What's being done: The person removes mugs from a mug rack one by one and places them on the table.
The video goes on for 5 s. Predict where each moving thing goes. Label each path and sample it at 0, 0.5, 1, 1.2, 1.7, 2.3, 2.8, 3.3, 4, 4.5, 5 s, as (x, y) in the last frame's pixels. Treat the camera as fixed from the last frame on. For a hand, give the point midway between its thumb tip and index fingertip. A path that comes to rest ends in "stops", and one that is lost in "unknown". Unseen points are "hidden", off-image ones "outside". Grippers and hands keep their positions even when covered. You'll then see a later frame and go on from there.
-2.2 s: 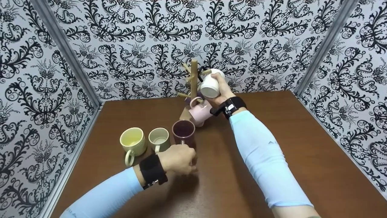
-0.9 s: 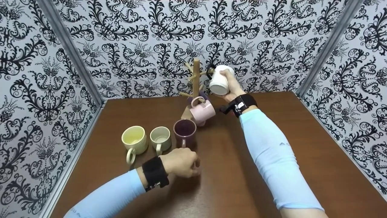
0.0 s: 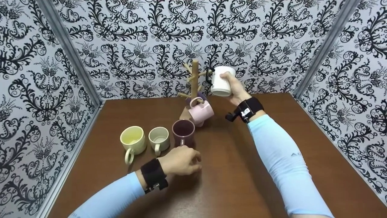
white mug with black handle: (223, 81) (219, 86) (219, 92) (219, 96) (215, 109) (212, 117) (213, 125) (212, 127) (212, 126) (209, 126) (209, 127)
left hand: (201, 167) (203, 162) (204, 149) (203, 142) (196, 120) (197, 120) (200, 133) (201, 136) (209, 140) (211, 142) (215, 143)
right hand: (220, 77) (218, 82) (218, 89) (218, 91) (214, 104) (211, 114) (211, 123) (210, 125) (211, 122) (208, 122) (207, 124)

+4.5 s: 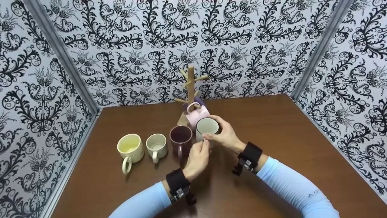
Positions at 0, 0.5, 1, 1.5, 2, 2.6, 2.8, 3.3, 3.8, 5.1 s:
white mug with black handle: (207, 131) (207, 132) (206, 135) (206, 137) (205, 137) (206, 139) stops
left hand: (208, 148) (213, 149) (213, 150) (213, 152) (214, 155) (209, 158) (209, 162) (209, 170) (209, 177) (209, 187)
right hand: (206, 128) (204, 130) (203, 132) (203, 136) (203, 136) (203, 136) (203, 135) (211, 123) (213, 114) (202, 116)

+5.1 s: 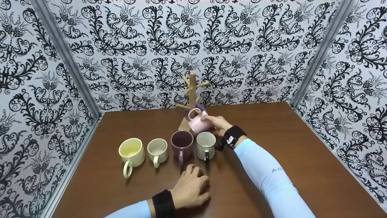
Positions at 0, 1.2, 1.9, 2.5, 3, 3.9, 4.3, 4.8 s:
pink mug: (200, 123) (210, 116) (213, 114) (215, 118) (213, 122) (213, 130) (213, 133) (212, 126)
left hand: (209, 192) (211, 188) (208, 161) (202, 149) (196, 132) (201, 132) (201, 135) (206, 134)
right hand: (202, 122) (210, 111) (212, 109) (214, 112) (212, 117) (210, 124) (209, 128) (214, 118)

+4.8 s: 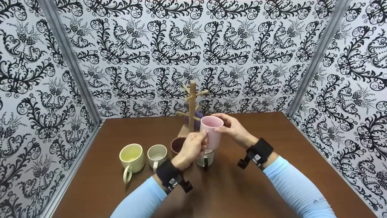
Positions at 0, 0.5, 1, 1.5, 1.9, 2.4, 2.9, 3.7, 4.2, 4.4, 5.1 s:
pink mug: (212, 131) (217, 126) (224, 127) (227, 132) (228, 137) (227, 142) (227, 145) (225, 147) (225, 148) stops
left hand: (205, 139) (216, 137) (228, 140) (235, 147) (236, 155) (234, 159) (235, 162) (234, 165) (235, 169) (234, 168) (217, 135)
right hand: (213, 125) (219, 121) (224, 123) (228, 130) (228, 136) (226, 142) (226, 146) (225, 149) (224, 149) (224, 150) (220, 127)

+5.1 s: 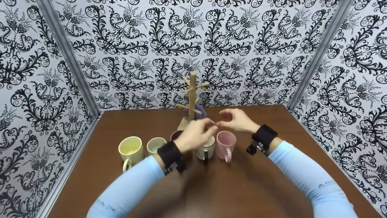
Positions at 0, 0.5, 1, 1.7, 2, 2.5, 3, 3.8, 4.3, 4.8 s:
purple mug: (199, 113) (199, 113) (199, 113) (199, 113) (199, 113) (199, 113) (199, 113) (205, 112) (212, 109) (218, 103)
left hand: (218, 129) (188, 99) (192, 93) (187, 91) stops
right hand: (220, 120) (216, 98) (204, 86) (205, 92) (209, 95) (207, 98) (215, 111) (208, 117) (213, 112) (220, 106)

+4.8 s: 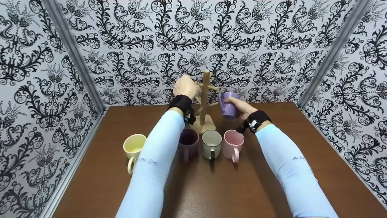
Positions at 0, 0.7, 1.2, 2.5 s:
purple mug: (229, 105) (235, 108) (245, 116) (256, 139)
left hand: (197, 86) (219, 98) (235, 110) (263, 157)
right hand: (228, 104) (233, 103) (244, 109) (255, 142)

